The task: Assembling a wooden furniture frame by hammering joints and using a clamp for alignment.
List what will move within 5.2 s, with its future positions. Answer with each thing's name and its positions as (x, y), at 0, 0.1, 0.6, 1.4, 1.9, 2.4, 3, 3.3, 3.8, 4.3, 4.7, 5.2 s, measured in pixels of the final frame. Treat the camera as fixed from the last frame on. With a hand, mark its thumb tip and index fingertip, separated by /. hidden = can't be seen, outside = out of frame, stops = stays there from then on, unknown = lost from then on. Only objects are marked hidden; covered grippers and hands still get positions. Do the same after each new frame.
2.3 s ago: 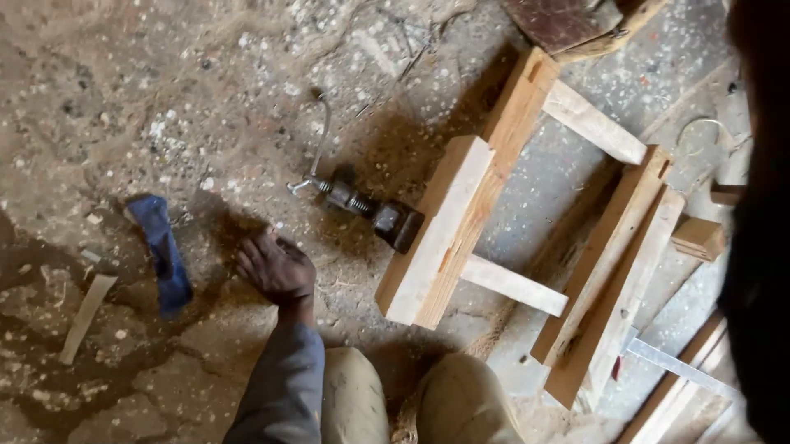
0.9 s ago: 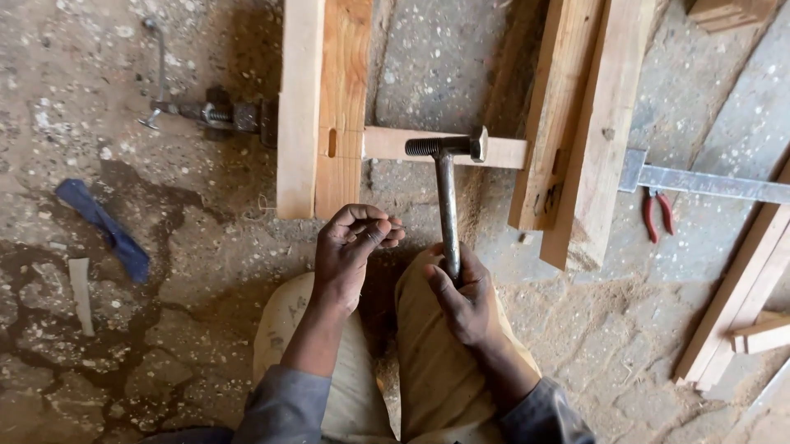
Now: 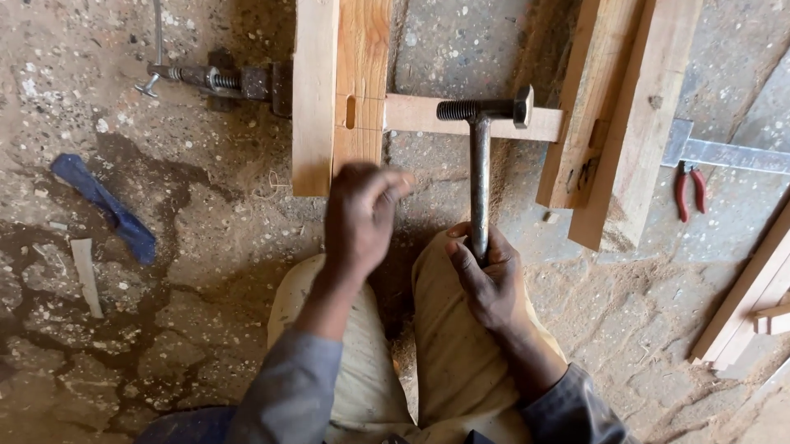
metal hammer with bolt head: (480, 160) (480, 159) (465, 157) (474, 110) (486, 93) stops
red-handled pliers: (689, 187) (689, 187) (689, 187) (689, 187) (700, 181) (663, 240) (516, 339) (517, 419) outside outside outside outside
small steel nail: (409, 180) (391, 148) (384, 94) (377, 177) (372, 227) (418, 259) (424, 323) (388, 376) outside outside outside outside
left hand: (404, 182)/(414, 182) (387, 139)/(396, 146) (378, 98)/(388, 93) (348, 164)/(349, 155) (361, 239)/(365, 225) (411, 261)/(418, 260) (407, 327)/(422, 314) (376, 386)/(395, 368) outside outside outside outside
right hand: (451, 241)/(453, 234) (453, 240)/(454, 234) (453, 240)/(454, 237) (484, 180)/(480, 162) (712, 183)/(725, 186) (654, 239)/(647, 245) (495, 401)/(466, 312) outside/(481, 418) outside outside outside outside

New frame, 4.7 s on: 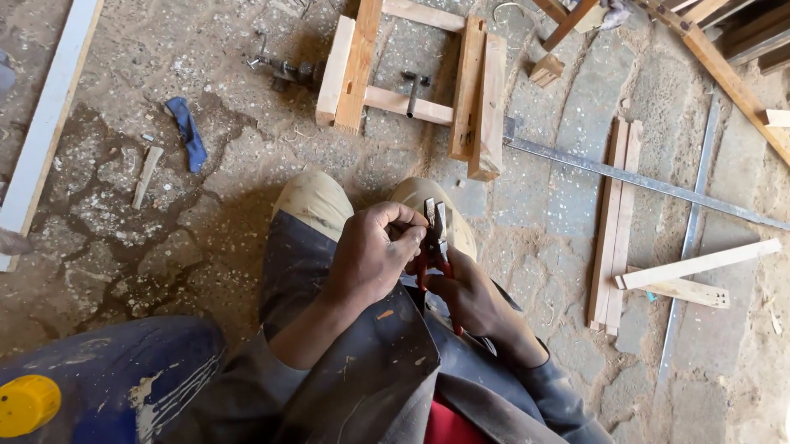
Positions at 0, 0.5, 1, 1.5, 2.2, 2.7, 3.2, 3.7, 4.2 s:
metal hammer with bolt head: (413, 92) (413, 92) (413, 92) (413, 92) (413, 92) (413, 92) (414, 97) (438, 90) (386, 93)
red-handled pliers: (436, 253) (440, 240) (404, 208) (398, 235) (425, 257) (484, 234) (492, 217) stops
small steel nail: (428, 227) (435, 226) hidden hidden hidden hidden (370, 76) (368, 74) hidden
left hand: (420, 228)/(422, 224) (427, 225)/(431, 222) (425, 205)/(411, 197) (406, 221)/(390, 221) (423, 227)/(416, 230) (377, 112)/(380, 116) (366, 74)/(369, 73) (361, 78)/(368, 72) (360, 82)/(361, 52)
right hand: (420, 278)/(418, 270) (423, 259)/(430, 266) (404, 225)/(416, 225) (403, 255)/(413, 242) (434, 248)/(437, 246) (477, 217)/(496, 218) (407, 90)/(407, 98) (415, 90)/(413, 91) (391, 92)/(390, 110)

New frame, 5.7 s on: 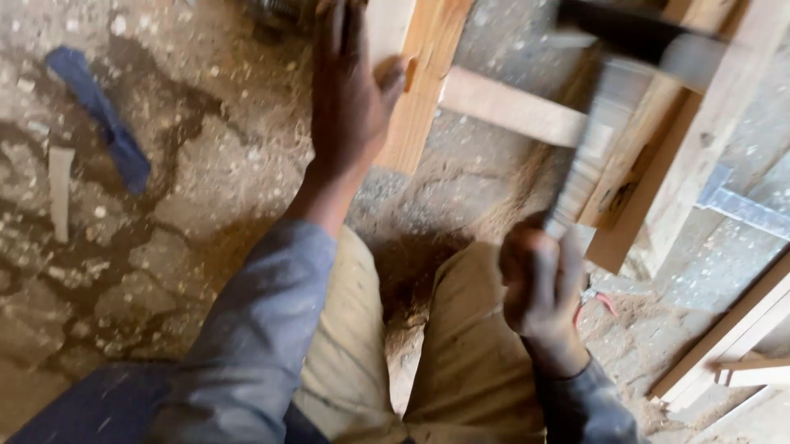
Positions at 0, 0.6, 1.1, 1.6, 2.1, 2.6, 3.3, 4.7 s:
metal hammer with bolt head: (605, 130) (475, 119) (512, 100) (648, 159) (491, 120) (492, 128) (492, 122) (499, 125)
left hand: (406, 53)/outside (405, 50)/outside (407, 55)/outside (403, 53)/outside (408, 73)/(357, 3) (493, 256)/(490, 240) (442, 107)/(445, 108) (440, 102)/(438, 109)
right hand: (516, 242)/(506, 258) (499, 205)/(493, 216) (501, 200)/(498, 219) (524, 224)/(524, 241) (504, 193)/(499, 204) (506, 192)/(499, 222) (509, 183)/(498, 214) (517, 187)/(513, 215)

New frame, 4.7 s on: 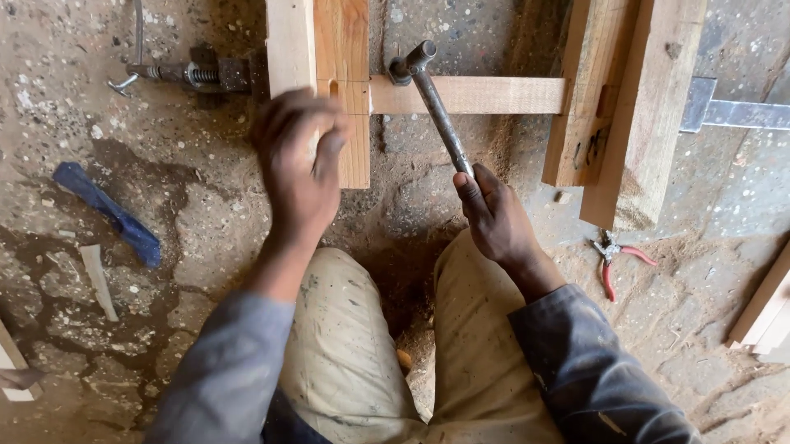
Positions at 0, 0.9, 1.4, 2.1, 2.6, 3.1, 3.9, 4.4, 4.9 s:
metal hammer with bolt head: (439, 117) (441, 117) (440, 120) (422, 136) (427, 128) (422, 136) (446, 122) (530, 116) (644, 190)
left hand: (344, 126)/(345, 133) (336, 111)/(356, 96) (355, 101)/(355, 98) (356, 109)/(347, 82) (346, 110)/(345, 82) (353, 104)/(344, 79) (304, 72)/(251, 32) (298, 71)/(248, 29) (303, 83)/(262, 53)
right hand: (457, 177)/(469, 203) (453, 181)/(466, 207) (449, 192)/(461, 218) (435, 217)/(452, 235) (439, 213)/(450, 232) (433, 219)/(449, 235) (442, 219)/(453, 235) (429, 247)/(438, 249) (470, 276)/(469, 266)

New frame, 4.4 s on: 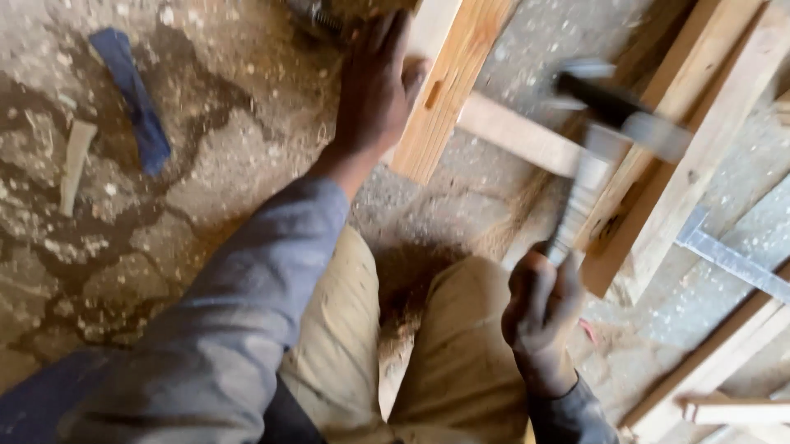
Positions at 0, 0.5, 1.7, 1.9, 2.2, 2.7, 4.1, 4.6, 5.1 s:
metal hammer with bolt head: (592, 173) (669, 265) (519, 146) (643, 278) (503, 172) (490, 235) (490, 228) stops
small steel nail: hidden hidden hidden hidden hidden hidden outside outside (261, 16)
left hand: (418, 47)/outside (416, 60)/(401, 15) (425, 50)/outside (427, 52)/outside (416, 49)/outside outside outside unknown
right hand: (508, 246)/(506, 251) (547, 281)/(534, 274) (507, 241)/(511, 250) (515, 252)/(522, 264) (507, 224)/(511, 251) (516, 269)/(521, 263) (527, 335)/(517, 338) (528, 329)/(518, 330) (539, 321)/(591, 314)

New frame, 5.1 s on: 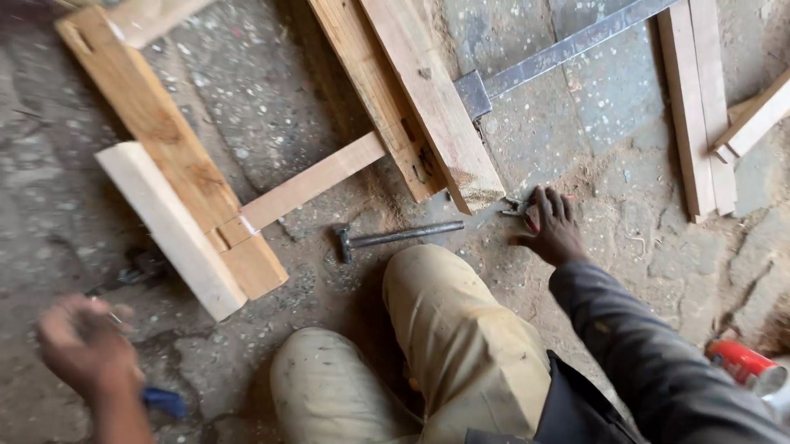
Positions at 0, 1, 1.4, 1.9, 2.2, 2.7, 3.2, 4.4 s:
red-handled pliers: (523, 211) outside outside outside outside outside outside outside
small steel nail: (111, 314) outside outside outside outside hidden hidden hidden
left hand: (127, 303)/(121, 295) outside outside outside outside outside outside outside
right hand: (510, 239)/(542, 191) outside outside outside outside outside outside outside

